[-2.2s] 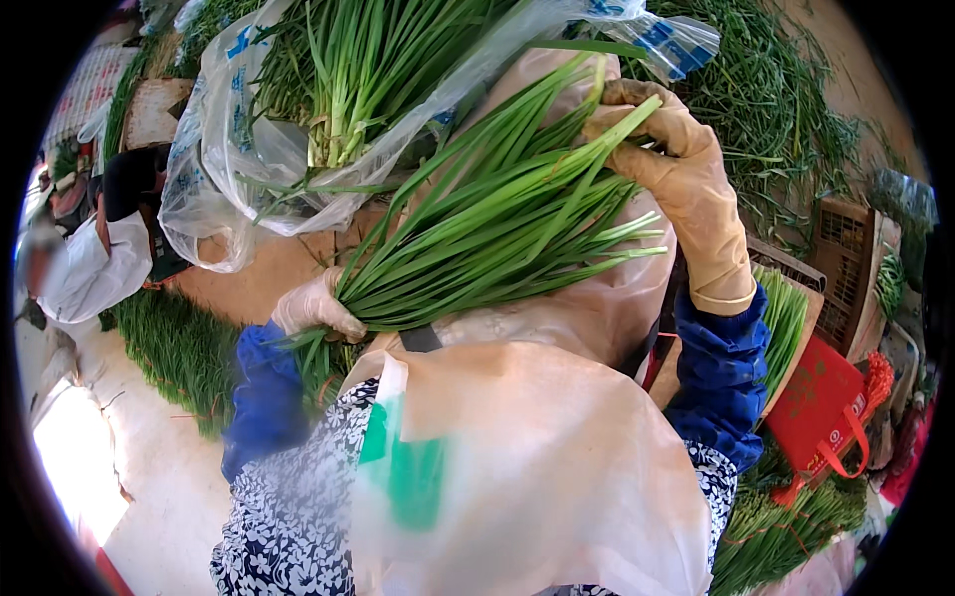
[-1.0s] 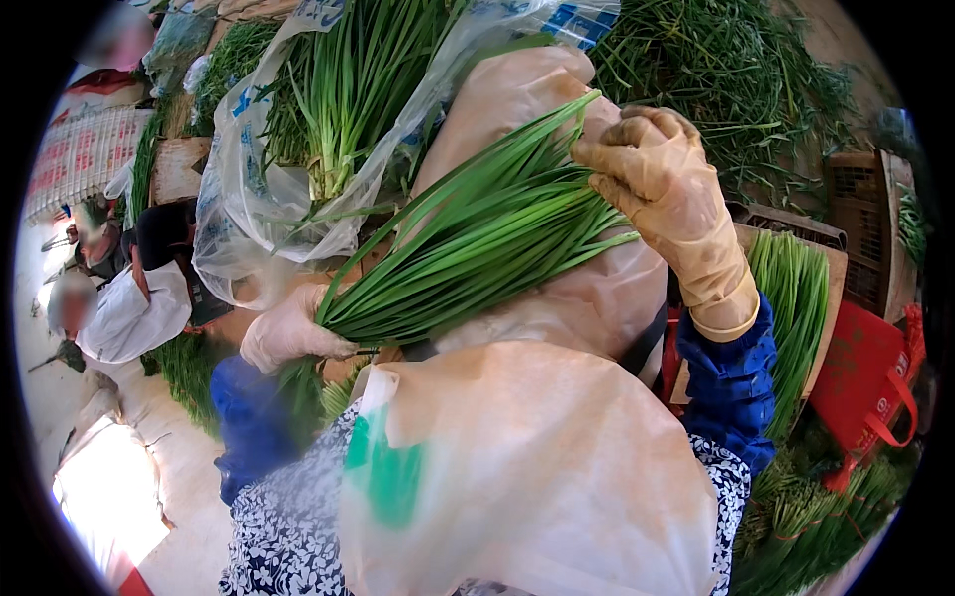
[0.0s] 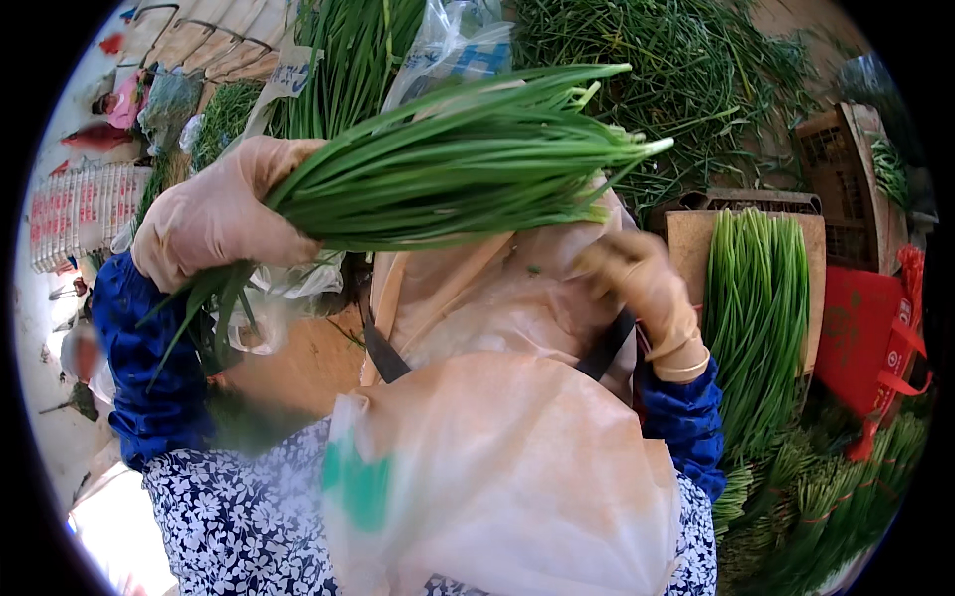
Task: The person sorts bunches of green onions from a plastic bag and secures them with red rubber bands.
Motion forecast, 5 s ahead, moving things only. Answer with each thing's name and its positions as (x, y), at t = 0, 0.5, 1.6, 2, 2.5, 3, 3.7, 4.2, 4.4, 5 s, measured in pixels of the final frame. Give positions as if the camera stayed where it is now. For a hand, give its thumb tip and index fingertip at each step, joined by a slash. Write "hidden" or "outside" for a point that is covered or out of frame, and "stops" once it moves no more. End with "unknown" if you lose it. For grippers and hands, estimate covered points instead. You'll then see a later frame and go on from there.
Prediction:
bunch of green onions: (440, 171) (440, 188) (418, 201) (443, 101) (644, 83) (725, 144) (684, 216) (661, 220) (657, 239) (649, 236)
left hand: (316, 261)/(370, 180) (305, 287)/(335, 232) (310, 307)/(330, 256) (347, 147)/(420, 60) (627, 241)/(660, 160) (622, 54)/(594, 23) (560, 69)/(583, 40) (548, 61)/(570, 38) (546, 60)/(570, 39) (552, 51)/(580, 38)
right hand: (582, 256)/(577, 256) (595, 206)/(597, 194) (698, 131)/(700, 118) (652, 134)/(469, 142) (675, 119)/(630, 106) (730, 276)/(707, 233) (674, 361)/(659, 326) (639, 366)/(634, 331) (627, 368)/(630, 338) (617, 347)/(625, 322)

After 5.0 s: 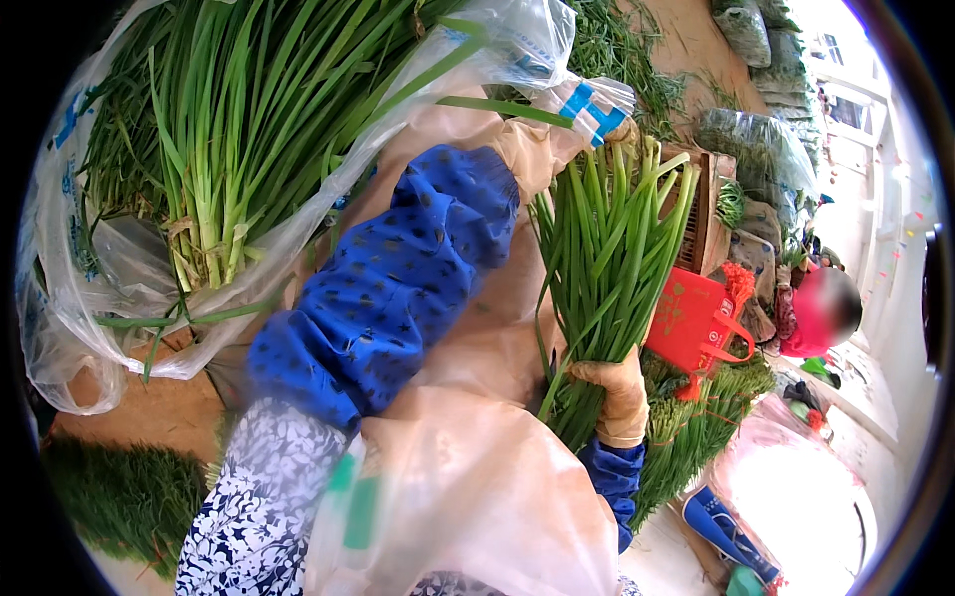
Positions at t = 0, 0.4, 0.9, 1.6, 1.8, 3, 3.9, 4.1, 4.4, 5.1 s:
bunch of green onions: (604, 283) (621, 297) (608, 299) (691, 320) (632, 255) (601, 285) (561, 269) (552, 267) (581, 273) (646, 300)
left hand: (615, 120)/(622, 106) (639, 127)/(643, 115) (626, 126)/(626, 119) (613, 142)/(602, 139) (610, 152)/(616, 147) (630, 216)/(649, 180) (595, 196)/(603, 201) (587, 189)/(597, 200) (626, 214)/(632, 220) (695, 243)/(682, 217)
right hand: (579, 368)/(577, 346) (590, 388)/(589, 361) (578, 377)/(579, 355) (638, 388)/(641, 367) (594, 341)/(624, 304) (637, 189)/(679, 103) (563, 287)/(598, 242) (509, 327)/(606, 256) (537, 322)/(619, 266) (634, 351)/(672, 323)

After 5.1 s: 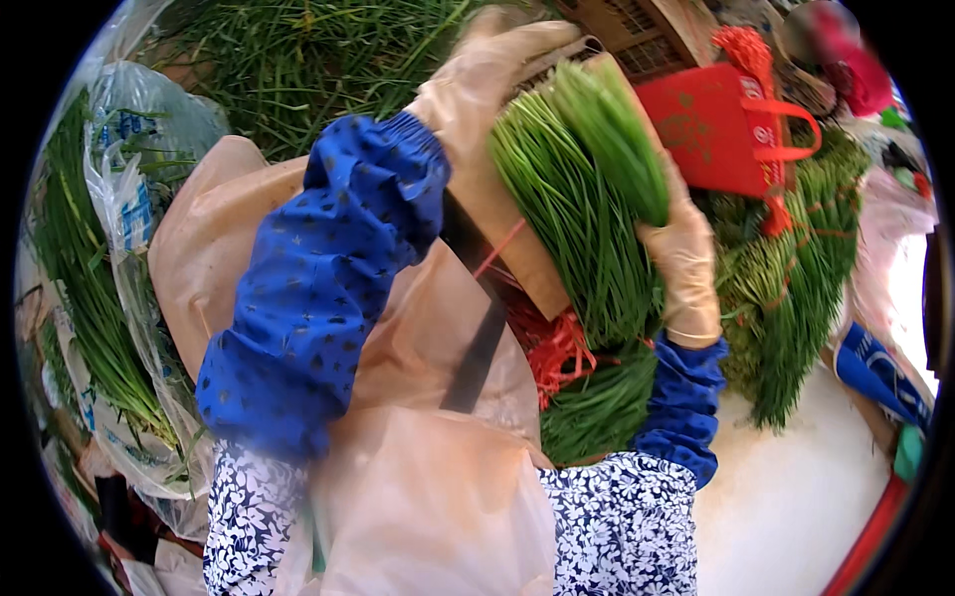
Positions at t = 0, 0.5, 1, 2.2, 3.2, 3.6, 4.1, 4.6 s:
bunch of green onions: (615, 149) (593, 215) (610, 218) (611, 211) hidden hidden hidden hidden
left hand: (554, 37)/(535, 22) (628, 168)/(653, 136) (598, 174)/(618, 144) (607, 171)/(630, 150) (620, 184)/(628, 150) (623, 177)/(638, 147) (637, 185)/(639, 162) (622, 190)/(613, 177)
right hand: (646, 223)/(672, 156) (594, 225)/(633, 166) (642, 181)/(676, 162) (597, 236)/(644, 212) (666, 134)/(668, 106) (656, 156)/(660, 148) (630, 211)/(636, 205) (665, 229)/(667, 215)

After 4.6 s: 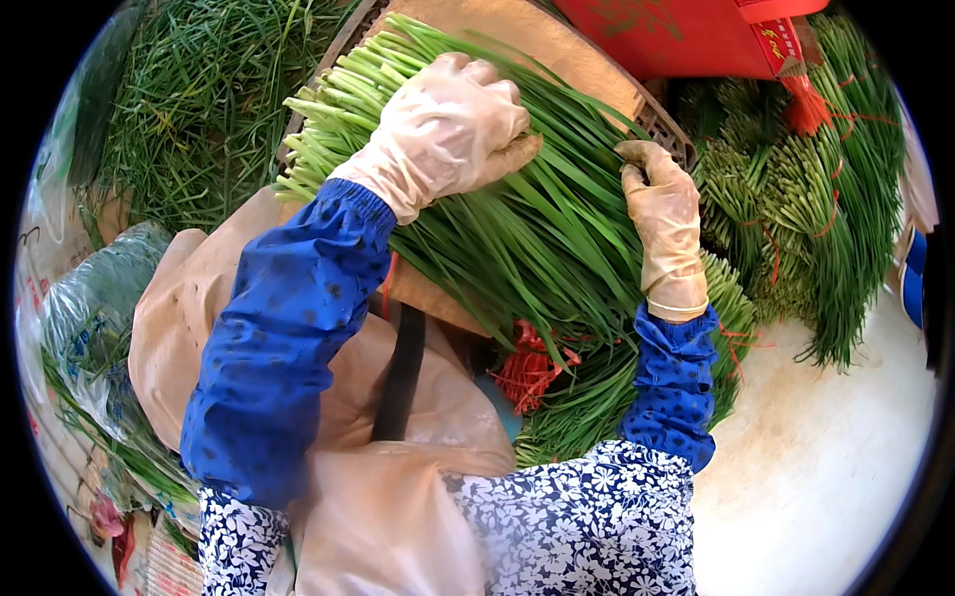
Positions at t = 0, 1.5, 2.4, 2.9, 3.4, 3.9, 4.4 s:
left hand: (521, 145)/(503, 132) (537, 144)/(501, 125) (377, 32)/outside (514, 107)/(482, 72) (502, 107)/(474, 91) (518, 101)/(495, 72) (517, 100)/(490, 84)
right hand: (629, 164)/(628, 142) outside (547, 63)/(541, 60) (563, 49)/(562, 27) (518, 57)/(516, 19) (559, 81)/(569, 54) (607, 79)/(602, 56)

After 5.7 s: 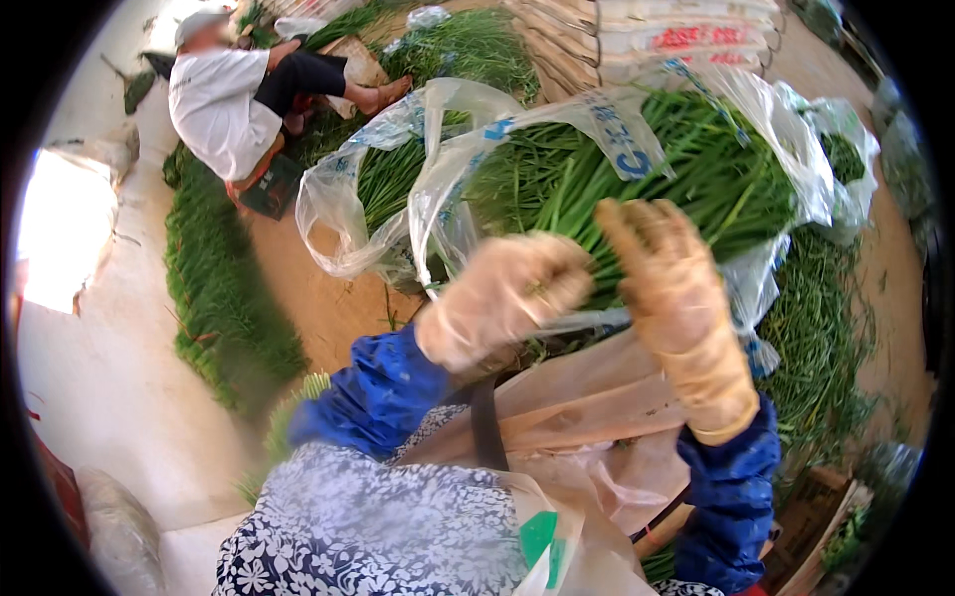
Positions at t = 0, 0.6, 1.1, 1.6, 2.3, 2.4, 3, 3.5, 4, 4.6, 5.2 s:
bunch of green onions: (642, 201) (593, 211) (648, 180) (860, 234) (669, 425) (672, 428) (703, 418) (670, 403) (632, 417) (623, 435) (646, 386)
left hand: (590, 296)/(583, 269) (530, 278)/(531, 237) (558, 258)/(550, 206) (531, 185)/(521, 98) (620, 419)/(638, 429) (614, 477)/(635, 453) (606, 479)/(622, 455) (582, 434)/(588, 406) (537, 433)/(582, 381) (501, 396)/(593, 401) (532, 419)/(552, 400)
right hand: (643, 273)/(614, 204) (586, 246)/(546, 197) (653, 182)/(668, 161) unknown

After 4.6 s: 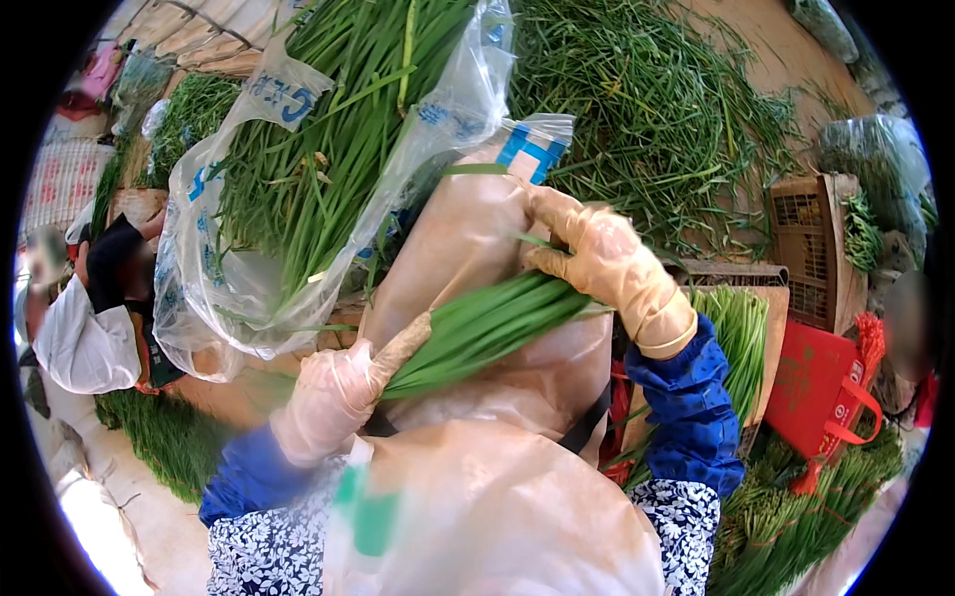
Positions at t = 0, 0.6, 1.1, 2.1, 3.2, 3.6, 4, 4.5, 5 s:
bunch of green onions: (485, 328) (467, 263) (467, 273) (495, 286) (483, 284) (460, 272) (460, 269) (475, 278) (490, 285)
left hand: (355, 375)/(424, 320) (378, 382)/(400, 343) (378, 382)/(404, 353) (396, 395)/(419, 365) (361, 375)/(398, 347) (358, 369)/(390, 348) (357, 376)/(393, 346) (388, 385)/(407, 367) (409, 388)/(421, 373)
right hand: (538, 251)/(531, 203) (632, 206)/(641, 164) (645, 177)/(627, 168) (749, 159)/(758, 168) (622, 196)/(604, 178) (716, 194)/(741, 170) (608, 316)/(594, 290) (573, 224)/(569, 237) (673, 259)/(673, 262)

